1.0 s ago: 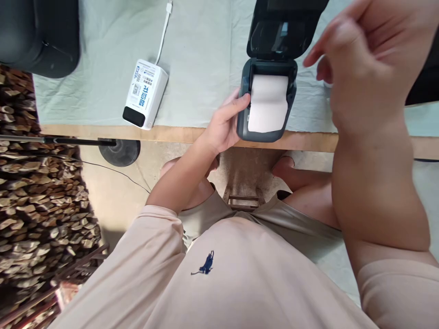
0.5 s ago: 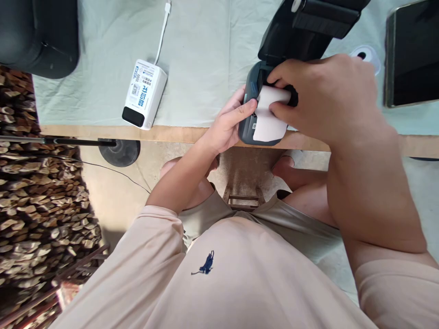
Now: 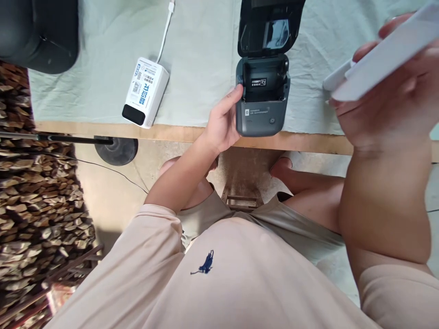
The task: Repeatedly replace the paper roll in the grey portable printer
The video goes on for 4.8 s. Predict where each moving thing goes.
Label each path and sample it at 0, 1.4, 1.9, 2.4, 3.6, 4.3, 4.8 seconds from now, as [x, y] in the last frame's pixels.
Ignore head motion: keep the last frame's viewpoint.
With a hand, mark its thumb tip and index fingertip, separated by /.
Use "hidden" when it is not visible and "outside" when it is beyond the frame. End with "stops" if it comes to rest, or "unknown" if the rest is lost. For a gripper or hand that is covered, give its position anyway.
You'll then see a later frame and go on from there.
white paper roll with wide core: [391, 55] [304, 104] stops
white paper roll with narrow core: [340, 77] [352, 73] [340, 64] [315, 46] [261, 93] [271, 103] [266, 113]
left hand: [239, 83]/[260, 83] [234, 86]/[259, 75] [236, 84]/[261, 84] [251, 85]/[262, 85] [252, 82]/[257, 93] [262, 123]/[259, 84] [262, 124]/[256, 79]
right hand: [387, 46]/[352, 52] [325, 95]/[365, 61] unknown

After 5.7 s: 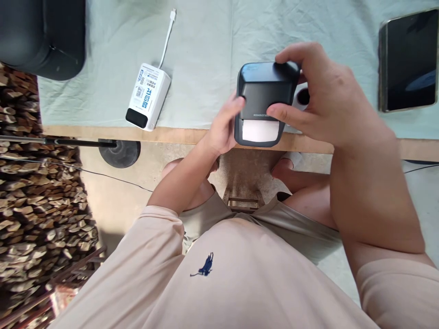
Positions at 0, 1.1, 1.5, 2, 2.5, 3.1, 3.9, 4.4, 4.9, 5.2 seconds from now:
white paper roll with wide core: [302, 98] [302, 98] [302, 98] [302, 98] [302, 98] [302, 98] [308, 99] [349, 66] hidden [284, 85]
white paper roll with narrow core: [261, 130] [267, 100] [269, 106] [374, 12] [358, 63] [355, 58] stops
left hand: [243, 84]/[262, 84] [251, 95]/[256, 95] [253, 102]/[260, 95] [245, 93]/[255, 90] [242, 92]/[262, 76] [244, 92]/[258, 77] [243, 93]/[265, 72] [249, 88]/[266, 87] [249, 89]/[265, 81] [255, 94]/[260, 91]
right hand: [273, 113]/[268, 69] [311, 42]/[328, 62] [279, 109]/[270, 92] [382, 10]/outside [321, 90]/[337, 66] [341, 90]/[366, 34] [299, 107]/[301, 89] [337, 97]/[368, 47] [292, 92]/[337, 31] [282, 91]/[278, 85]

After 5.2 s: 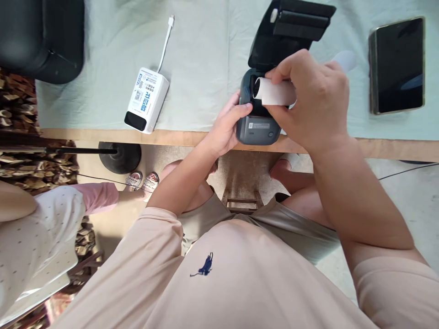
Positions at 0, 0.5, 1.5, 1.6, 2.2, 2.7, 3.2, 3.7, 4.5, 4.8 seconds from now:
white paper roll with wide core: [274, 91] [260, 96] [265, 107] [265, 107] [262, 119] [261, 127] [258, 130] [259, 130] [258, 126] [257, 115]
left hand: [251, 98]/[255, 95] [250, 98]/[256, 90] [258, 126]/[253, 94] [257, 126]/[253, 94] [259, 122]/[251, 88] [256, 128]/[251, 88] [250, 100]/[255, 94] [245, 97]/[256, 87] [234, 101]/[243, 80] [227, 92]/[247, 84]
right hand: [275, 95]/[271, 90] [267, 98]/[257, 105] unknown

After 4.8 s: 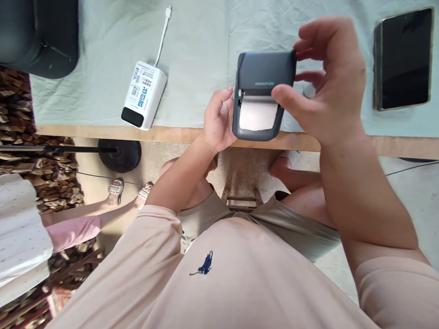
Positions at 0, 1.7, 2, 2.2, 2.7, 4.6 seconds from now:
white paper roll with wide core: [259, 111] hidden [408, 44] [377, 66] [378, 80] hidden
left hand: [227, 86]/[249, 78] [239, 92]/[260, 75] [240, 92]/[259, 81] [242, 92]/[261, 80] [239, 91]/[263, 77] [237, 92]/[260, 79]

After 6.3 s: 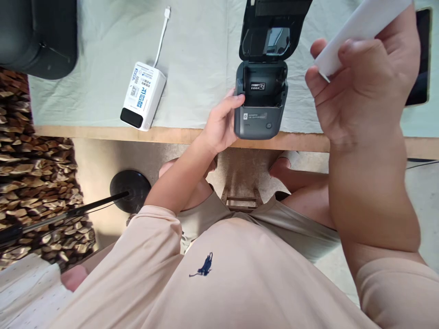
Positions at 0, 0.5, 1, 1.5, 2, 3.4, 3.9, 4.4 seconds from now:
white paper roll with narrow core: [360, 32] [303, 55] [264, 94] [257, 96] [267, 104] [260, 128] [265, 124] [261, 112]
left hand: [241, 91]/[261, 82] [244, 92]/[256, 89] [251, 98]/[256, 92] [248, 91]/[251, 90] [257, 122]/[254, 83] [255, 90]/[255, 82] [233, 95]/[250, 73] [235, 91]/[256, 83]
right hand: [333, 58]/outside [279, 92]/[304, 19] [272, 98]/[266, 96] [257, 107]/[253, 116] [295, 74]/[315, 12] [260, 100]/[271, 64] [280, 105]/[279, 54] [279, 100]/[295, 51]

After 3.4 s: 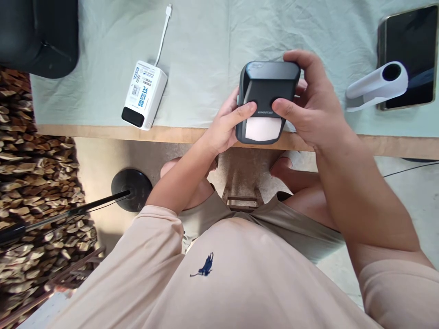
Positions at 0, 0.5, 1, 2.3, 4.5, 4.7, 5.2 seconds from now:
grey portable printer: [265, 101] [267, 100] [265, 96] [259, 94] [262, 95] [262, 95] [263, 99]
white paper roll with wide core: [377, 85] [377, 85] [377, 85] hidden hidden [375, 34] [275, 85]
white paper roll with narrow core: [263, 128] [267, 124] [263, 111] [336, 39] [306, 75] [306, 75] hidden
left hand: [257, 89]/[258, 81] [235, 94]/[252, 72] [237, 91]/[259, 82] [243, 94]/[254, 89] [244, 96]/[254, 87] [245, 96]/[255, 87] [252, 104]/[255, 90]
right hand: [262, 100]/[274, 63] [283, 105]/[283, 53] [282, 100]/[299, 50] [328, 60]/[326, 35] unknown

